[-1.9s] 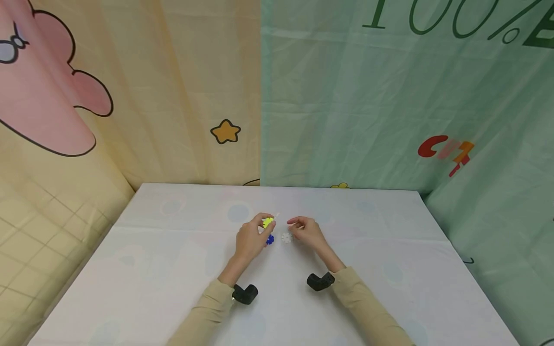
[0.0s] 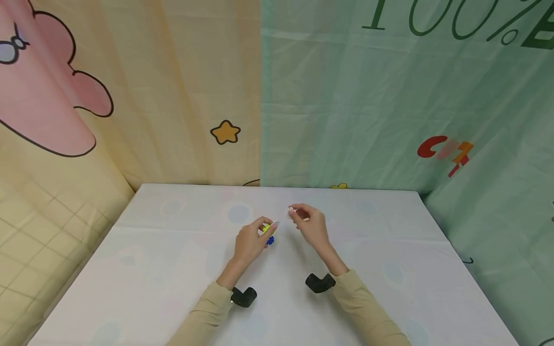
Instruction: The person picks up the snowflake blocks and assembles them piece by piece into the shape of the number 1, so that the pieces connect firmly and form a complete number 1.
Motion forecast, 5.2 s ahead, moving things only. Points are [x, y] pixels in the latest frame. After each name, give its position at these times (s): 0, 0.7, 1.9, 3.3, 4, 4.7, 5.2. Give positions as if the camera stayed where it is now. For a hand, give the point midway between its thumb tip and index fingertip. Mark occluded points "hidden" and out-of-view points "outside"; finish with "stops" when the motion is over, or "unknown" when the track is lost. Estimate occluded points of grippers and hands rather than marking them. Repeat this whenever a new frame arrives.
chain of white, yellow and orange snowflake blocks: [265, 229] [266, 229] [268, 230] [270, 226] [261, 227] [252, 226] [253, 224]
white snowflake block: [292, 211] [286, 214] [283, 215] [284, 217] [274, 217] [263, 217] [259, 219]
left hand: [273, 227] [275, 227] [276, 227] [279, 220] [271, 221] [260, 221] [261, 219]
right hand: [287, 210] [285, 211] [283, 212] [285, 214] [279, 212] [270, 234] [266, 241]

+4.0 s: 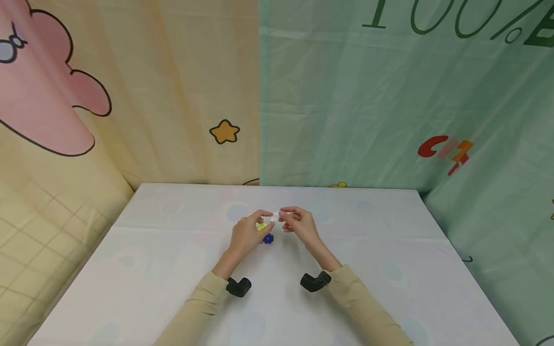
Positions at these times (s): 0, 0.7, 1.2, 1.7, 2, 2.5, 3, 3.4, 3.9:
chain of white, yellow and orange snowflake blocks: [261, 227] [252, 225] [253, 224] [255, 224] [254, 224] [256, 226] [259, 227] [267, 226] [272, 224]
white snowflake block: [274, 217] [263, 217] [260, 219] [264, 217] [265, 216] [266, 218] [268, 218] hidden hidden
blue snowflake block: [268, 238] [268, 238] [268, 239] [275, 227] [276, 219] [278, 213] [277, 214] [281, 213] [285, 212]
left hand: [271, 221] [260, 221] [261, 219] [263, 219] [263, 218] [265, 221] [269, 223] [273, 222] [280, 221]
right hand: [279, 212] [270, 233] [266, 240] [272, 226] [274, 217] [277, 210] [276, 211] [280, 211] [285, 209]

